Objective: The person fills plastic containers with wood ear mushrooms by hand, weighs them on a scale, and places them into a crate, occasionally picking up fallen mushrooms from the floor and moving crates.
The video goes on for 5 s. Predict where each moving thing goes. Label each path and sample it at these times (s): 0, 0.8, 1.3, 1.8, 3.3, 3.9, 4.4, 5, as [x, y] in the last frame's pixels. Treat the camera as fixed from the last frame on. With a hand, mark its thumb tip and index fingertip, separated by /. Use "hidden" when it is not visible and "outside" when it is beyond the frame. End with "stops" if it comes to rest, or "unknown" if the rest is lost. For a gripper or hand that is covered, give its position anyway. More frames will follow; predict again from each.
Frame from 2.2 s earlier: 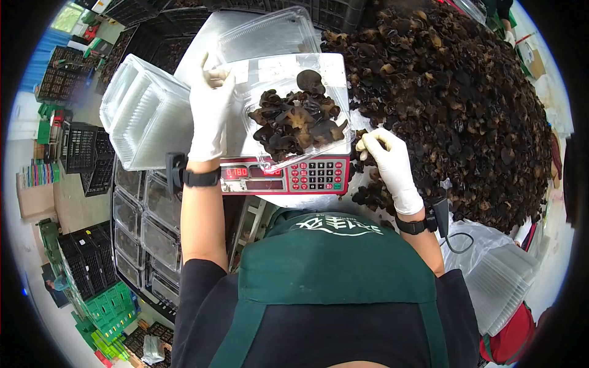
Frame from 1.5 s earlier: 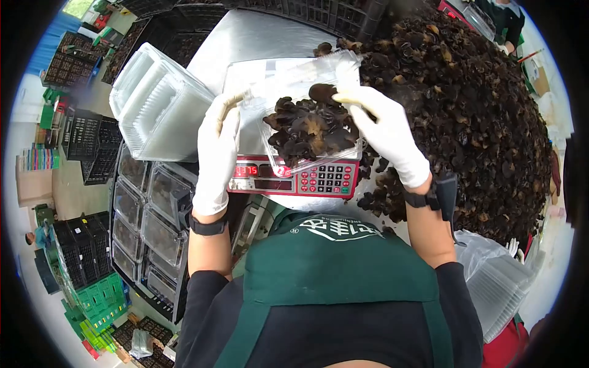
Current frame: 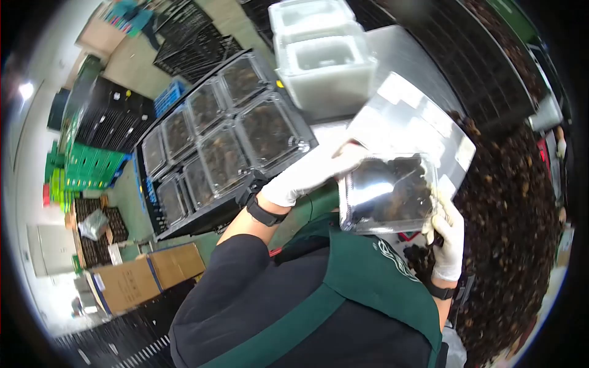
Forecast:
clear plastic clamshell container: [387, 193] [189, 178] hidden hidden hidden [248, 196] stops
clear plastic clamshell container: hidden hidden [347, 55] [412, 73] [436, 156] [437, 152] [436, 157] [445, 164]
handful of wood ear mushrooms: hidden hidden hidden hidden [464, 228] [484, 206] [424, 154] [431, 160]
left hand: [362, 162]/[369, 140] [180, 190]/[170, 183] [328, 71]/[330, 60] [389, 92]/[389, 79] [395, 174]/[406, 162] [405, 154]/[414, 138] [408, 167]/[412, 131] [414, 170]/[432, 137]
right hand: [434, 213]/[431, 191] [418, 205]/[408, 192] [435, 252]/[431, 239] [442, 256]/[467, 241] [470, 229]/[481, 218] [502, 205]/[498, 192] [435, 165]/[436, 140] [428, 260]/[454, 242]

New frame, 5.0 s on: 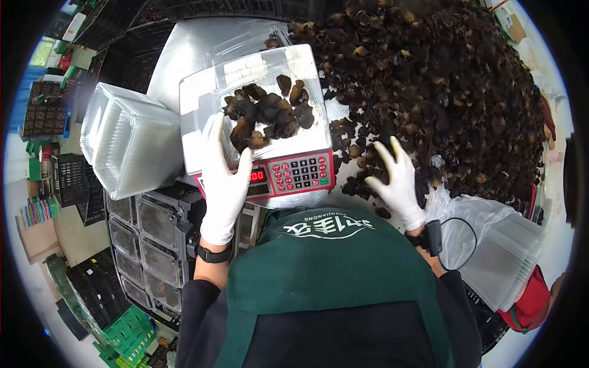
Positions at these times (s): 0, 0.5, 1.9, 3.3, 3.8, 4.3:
handful of wood ear mushrooms: hidden hidden hidden [359, 116] [372, 97] [259, 111]
left hand: [246, 151]/[223, 114] [245, 155]/[229, 114] [250, 154]/[240, 119] [239, 160]/[227, 127] [239, 159]/[226, 126] [225, 159]/[208, 127]
right hand: [371, 181]/[380, 143] [386, 131]/[390, 130] [341, 167]/[343, 157] [359, 123]/[358, 105] [365, 86]/[353, 80] [273, 132]/[242, 97]

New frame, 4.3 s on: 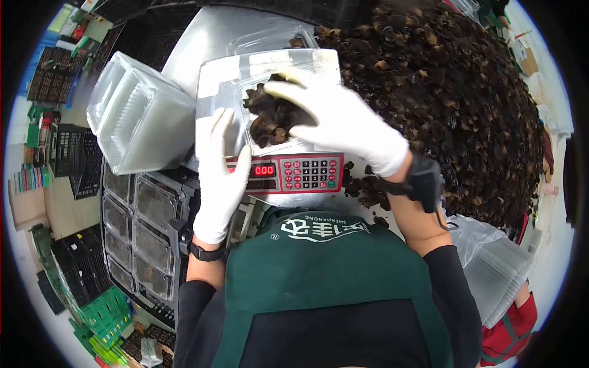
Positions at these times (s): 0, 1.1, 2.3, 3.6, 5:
clear plastic clamshell container: [281, 110] [293, 110] stops
handful of wood ear mushrooms: [287, 106] [305, 106] hidden hidden hidden
left hand: [243, 148]/[231, 113] [278, 96]/[282, 70] [259, 127]/[258, 105] [338, 214]/[355, 184] [226, 65]/[203, 46]
right hand: [298, 128]/[274, 88] [372, 183]/[373, 165] [312, 94]/[299, 84] [351, 167]/[315, 184] [380, 199]/[383, 178]

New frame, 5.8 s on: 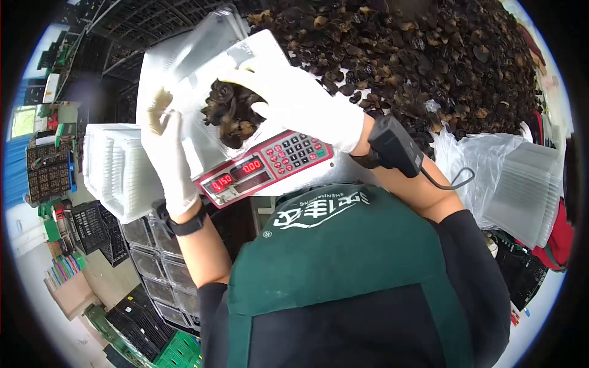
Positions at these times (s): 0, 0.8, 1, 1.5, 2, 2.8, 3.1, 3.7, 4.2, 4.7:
clear plastic clamshell container: [241, 109] [236, 99] [242, 113] [171, 309] [200, 331] hidden hidden hidden hidden hidden
left hand: [174, 111]/[162, 90] [227, 151]/[229, 151] [225, 174]/[215, 154] [195, 334]/[183, 331] [226, 297]/[204, 298] [212, 239]/[193, 221] [211, 247]/[194, 228] [217, 242]/[200, 235] [318, 260]/[318, 253] [285, 243]/[284, 247]
right hand: [256, 109]/[229, 78] [290, 84]/[284, 79] [296, 103]/[290, 95] [233, 205]/[212, 181] [334, 152]/[323, 136] [389, 161]/[384, 152] [387, 162]/[384, 152] [392, 160]/[386, 152] [359, 228]/[354, 220] [344, 203]/[342, 192]

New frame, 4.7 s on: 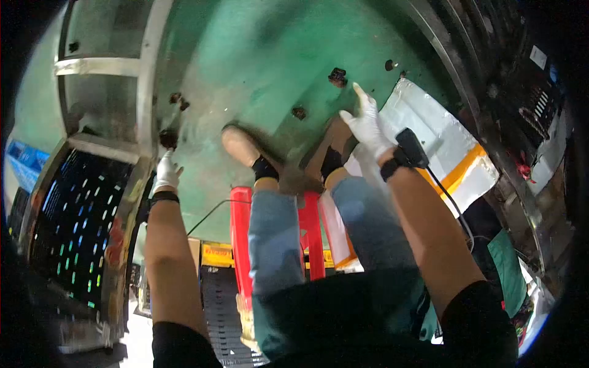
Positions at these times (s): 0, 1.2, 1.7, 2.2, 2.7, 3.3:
dark wood ear mushroom piece: [168, 139] [296, 118] hidden hidden hidden hidden
dark wood ear mushroom piece: [338, 77] [305, 119] hidden hidden hidden hidden
small wood ear mushroom scrap: [178, 99] [178, 99] [178, 99] [180, 95] [232, 115] [368, 183]
small wood ear mushroom scrap: [298, 112] [298, 112] [298, 112] [281, 108] hidden hidden
left hand: [170, 148]/[167, 151] [302, 123]/[299, 112] [414, 166]/[409, 140] [191, 95]/[189, 91] [242, 116]/[242, 108] [370, 186]/[379, 180]
right hand: [343, 111]/[355, 84] [303, 121]/[302, 113] [488, 223]/[495, 200] [289, 121]/[284, 117] [354, 130]/[359, 128] [403, 157]/[403, 156]

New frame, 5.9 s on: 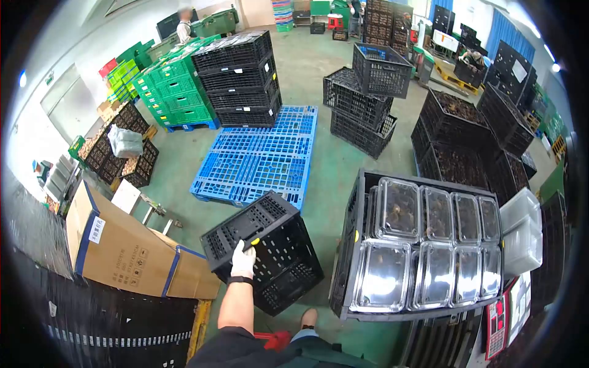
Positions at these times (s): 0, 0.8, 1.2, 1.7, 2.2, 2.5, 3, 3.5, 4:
empty black plastic crate: [265, 253] [279, 248] [460, 258] [479, 263] [428, 220] [452, 231] [500, 268] [496, 273] [527, 281]
left hand: [236, 238]/[239, 238] outside [546, 184]/[538, 171] [546, 215]/[530, 197] [189, 220]/[185, 202] [200, 198]/[216, 189] [381, 299]/[379, 254] [373, 310]/[365, 262] [508, 342]/[526, 325]
right hand: [390, 366]/[388, 367] [413, 359]/[410, 361] [476, 346]/[482, 334] [497, 317]/[507, 304] [503, 307]/[507, 306] [535, 273]/[530, 278] unknown

